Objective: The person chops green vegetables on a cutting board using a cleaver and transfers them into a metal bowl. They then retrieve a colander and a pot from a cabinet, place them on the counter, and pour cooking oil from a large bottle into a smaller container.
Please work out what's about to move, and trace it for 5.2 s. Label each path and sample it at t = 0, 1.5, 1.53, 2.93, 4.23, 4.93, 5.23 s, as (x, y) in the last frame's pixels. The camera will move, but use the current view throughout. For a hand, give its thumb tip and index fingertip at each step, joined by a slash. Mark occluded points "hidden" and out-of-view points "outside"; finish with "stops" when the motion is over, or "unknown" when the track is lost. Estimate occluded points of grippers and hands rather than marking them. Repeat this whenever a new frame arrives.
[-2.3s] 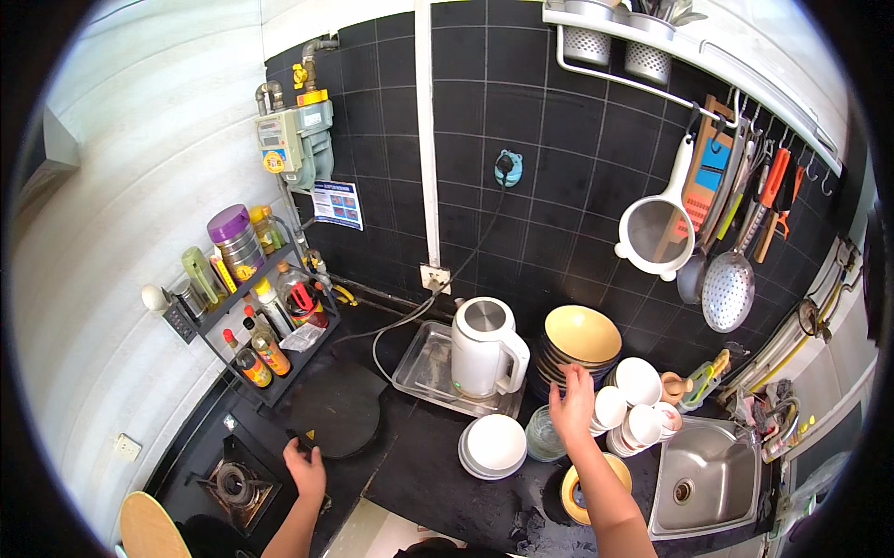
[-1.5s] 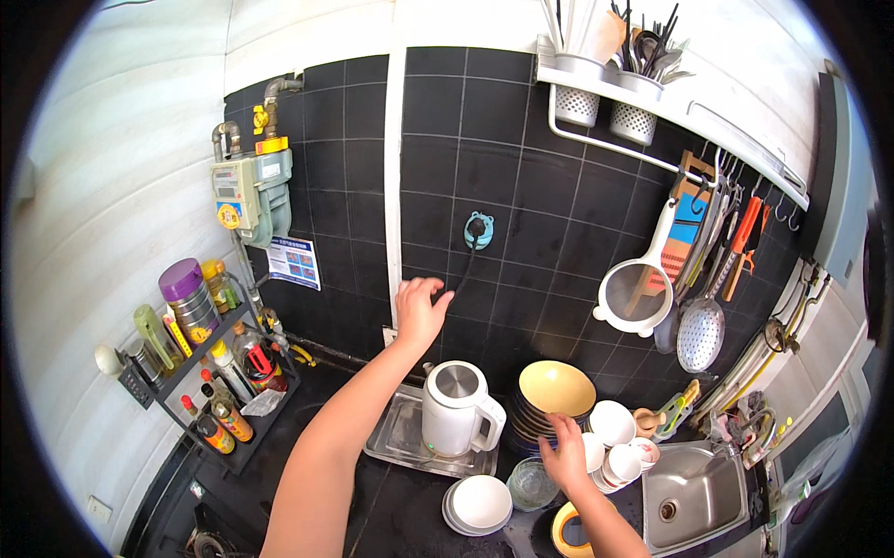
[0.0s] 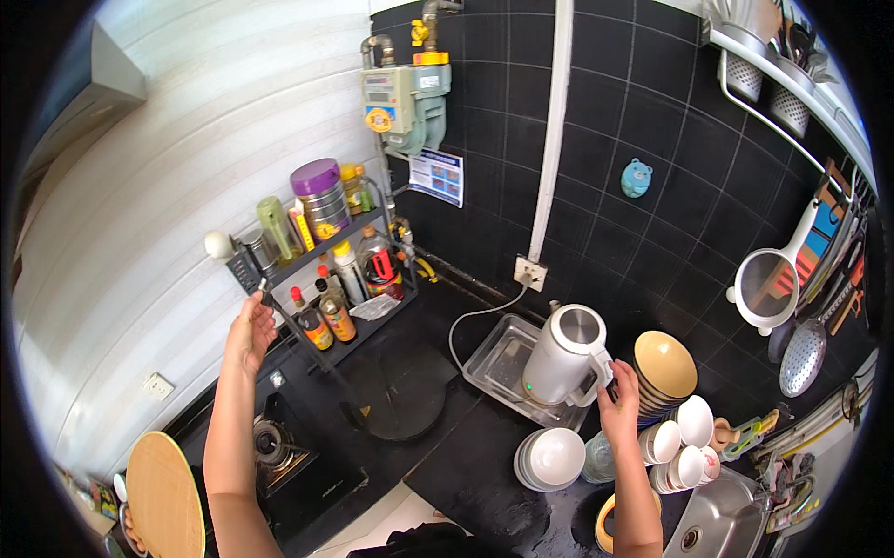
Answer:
black power plug with cord: (265, 296) hidden hidden (392, 349) (392, 349) hidden hidden
left hand: (261, 293)/(267, 310) (361, 329)/(361, 346) (361, 328)/(362, 346) (345, 424)/(331, 423) (389, 455)/(377, 446) (273, 462)/(245, 435) (250, 470)/(223, 446)
right hand: (600, 390)/(611, 364) (471, 469)/(481, 440) (472, 469)/(481, 439) (487, 475)/(494, 447) (504, 502)/(503, 488) (332, 354)/(335, 331) (299, 259)/(312, 243)

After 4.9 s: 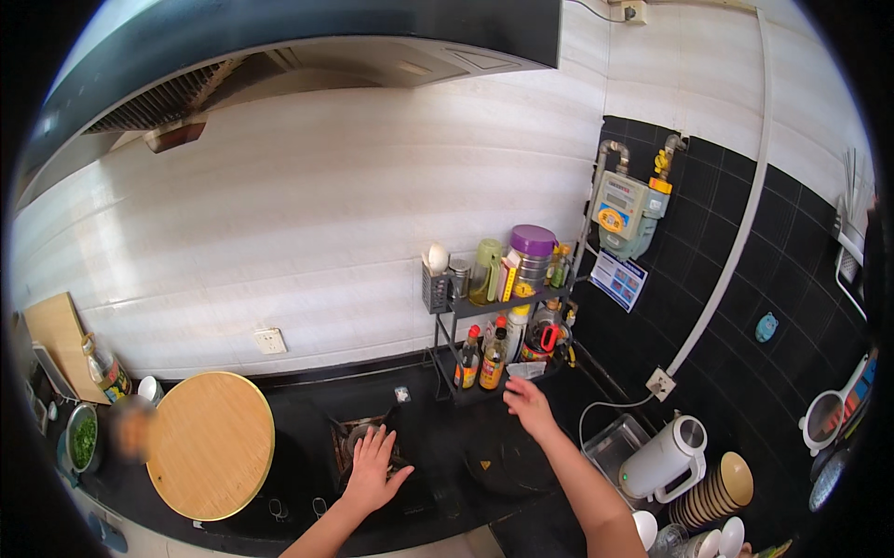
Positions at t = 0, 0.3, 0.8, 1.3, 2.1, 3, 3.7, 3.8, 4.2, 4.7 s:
small glass oil dispenser jar: (483, 283) (483, 283) (485, 283) (481, 335) outside (137, 513) (125, 495) stops
green dispenser lid with handle: (490, 252) (490, 252) (491, 246) (491, 285) outside (118, 494) (112, 483) (111, 483) (95, 473) (93, 473)
left hand: (411, 469)/(393, 434) (381, 467)/(361, 435) (352, 473)/(336, 443) (362, 503)/(349, 477) unknown
right hand: (505, 395)/(511, 377) (495, 302)/(506, 293) (492, 263)/(494, 266) (515, 304)/(511, 308) outside (143, 509)/(145, 509) (132, 512)/(137, 496) (120, 502)/(128, 484) (114, 491)/(118, 479) (115, 492)/(115, 478)

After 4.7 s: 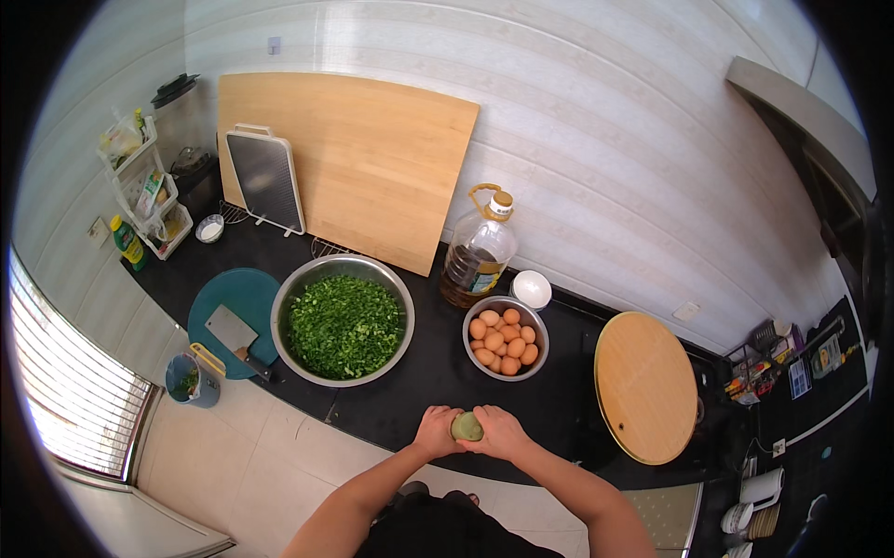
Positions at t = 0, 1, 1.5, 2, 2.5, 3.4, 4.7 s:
small glass oil dispenser jar: (462, 434) (479, 446) (493, 457) (497, 453) (499, 427) (494, 432) (486, 426)
green dispenser lid with handle: (468, 427) (492, 394) (504, 397) (518, 397) (510, 415) (500, 423) (496, 412)
left hand: (466, 442)/(464, 415) (499, 437)/(496, 393) (510, 446)/(510, 399) (517, 446)/(526, 391) (499, 440)/(501, 400) (491, 445)/(497, 406) (490, 440)/(475, 407)
right hand: (462, 440)/(478, 418) (503, 430)/(494, 375) (518, 434)/(505, 375) (523, 412)/(515, 376) (508, 436)/(517, 396) (505, 440)/(503, 410) (487, 427)/(513, 393)

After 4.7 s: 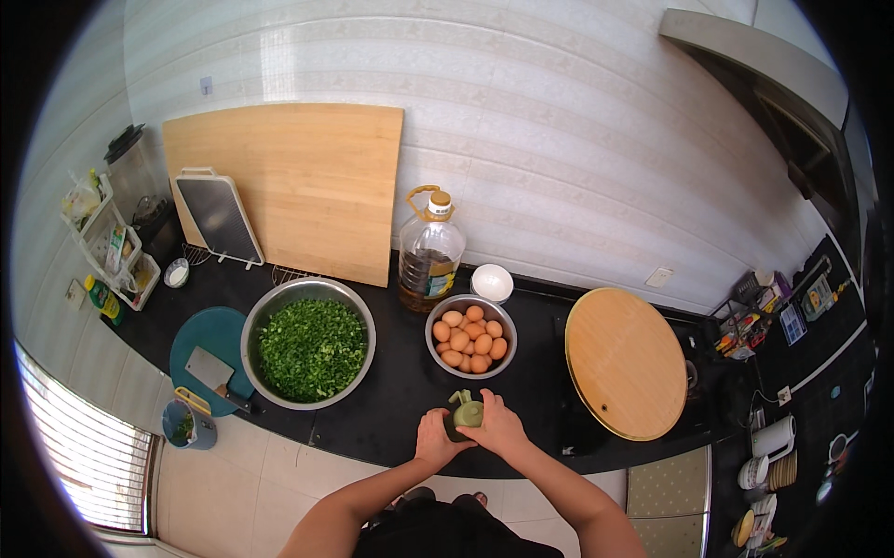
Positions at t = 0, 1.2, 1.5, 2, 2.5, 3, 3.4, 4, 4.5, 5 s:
small glass oil dispenser jar: (460, 428) (466, 428) (463, 428) (460, 424) (460, 424) (460, 424) (460, 424) (458, 415) (460, 399) (459, 402)
green dispenser lid with handle: (469, 413) (471, 412) (466, 411) (453, 402) (443, 392) (447, 389) (458, 387) (462, 380) (470, 368) (469, 369)
left hand: (471, 440)/(449, 410) (453, 425)/(444, 417) (455, 430)/(437, 428) (443, 423)/(433, 420) (436, 410)/(431, 412) (443, 406)/(434, 411) (456, 398)/(439, 408) (452, 384)/(443, 397) (461, 361)/(449, 377) (468, 371)/(445, 373)
right hand: (462, 429)/(484, 391) (458, 448)/(477, 411) (454, 435)/(474, 414) (464, 440)/(481, 411) (470, 442)/(483, 415) (468, 442)/(477, 421) (469, 443)/(477, 423) (442, 427)/(465, 402) (447, 414)/(470, 389) (447, 421)/(476, 390)

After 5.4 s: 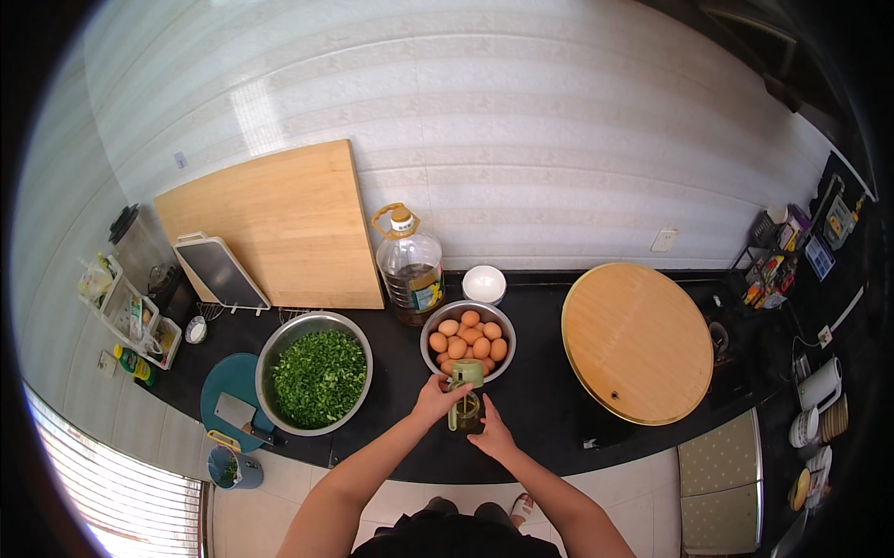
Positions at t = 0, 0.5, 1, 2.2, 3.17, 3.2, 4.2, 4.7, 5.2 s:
green dispenser lid with handle: (468, 374) (469, 374) (480, 385) (485, 383) (481, 381) (481, 381) (485, 382) (473, 382) (473, 382)
left hand: (471, 387)/(446, 379) (450, 395)/(441, 386) (451, 387)/(451, 377) (457, 387)/(450, 365) (457, 389)/(453, 372) (458, 389)/(453, 372) (464, 399)/(454, 373) (494, 453)/(490, 443) (385, 445)/(378, 423)
right hand: (466, 435)/(486, 395) (476, 436)/(493, 395) (478, 438)/(494, 400) (487, 395)/(493, 384) (487, 393)/(493, 380) (486, 394)/(493, 380) (494, 406)/(511, 383) (486, 431)/(493, 397) (438, 387)/(438, 352)

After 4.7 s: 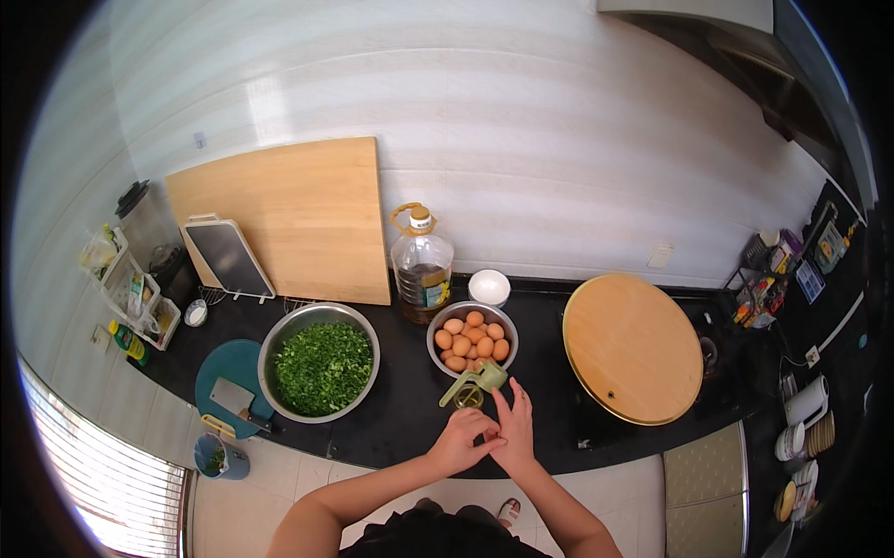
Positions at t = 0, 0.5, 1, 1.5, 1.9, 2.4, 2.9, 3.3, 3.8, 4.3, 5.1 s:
large plastic cooking oil bottle: (422, 269) (422, 269) (422, 269) (422, 269) (422, 269) (422, 269) (422, 269) (422, 269) (422, 269) (419, 269) (358, 232)
yellow oil bottle cap: (419, 212) (419, 212) (419, 212) (426, 217) (425, 214) (427, 209) (396, 322) (404, 357) (392, 348) stops
left hand: (499, 442)/(496, 432) (392, 433)/(386, 411) (352, 366)/(339, 335) (346, 342)/(340, 315) (341, 338)/(337, 311) (338, 338)/(333, 312) (327, 344)/(322, 316) (318, 352)/(314, 326) (329, 336)/(326, 309) (323, 338)/(319, 313) (335, 331)/(344, 328)
right hand: (491, 422)/(500, 389) (451, 375)/(454, 341) (427, 235)/(443, 219) (428, 224)/(443, 219) (430, 224)/(435, 211) (437, 222)/(434, 205) (397, 330)/(404, 321) (407, 366)/(406, 353) (403, 236)/(424, 219) (415, 220)/(431, 231) (369, 164)/(388, 175)

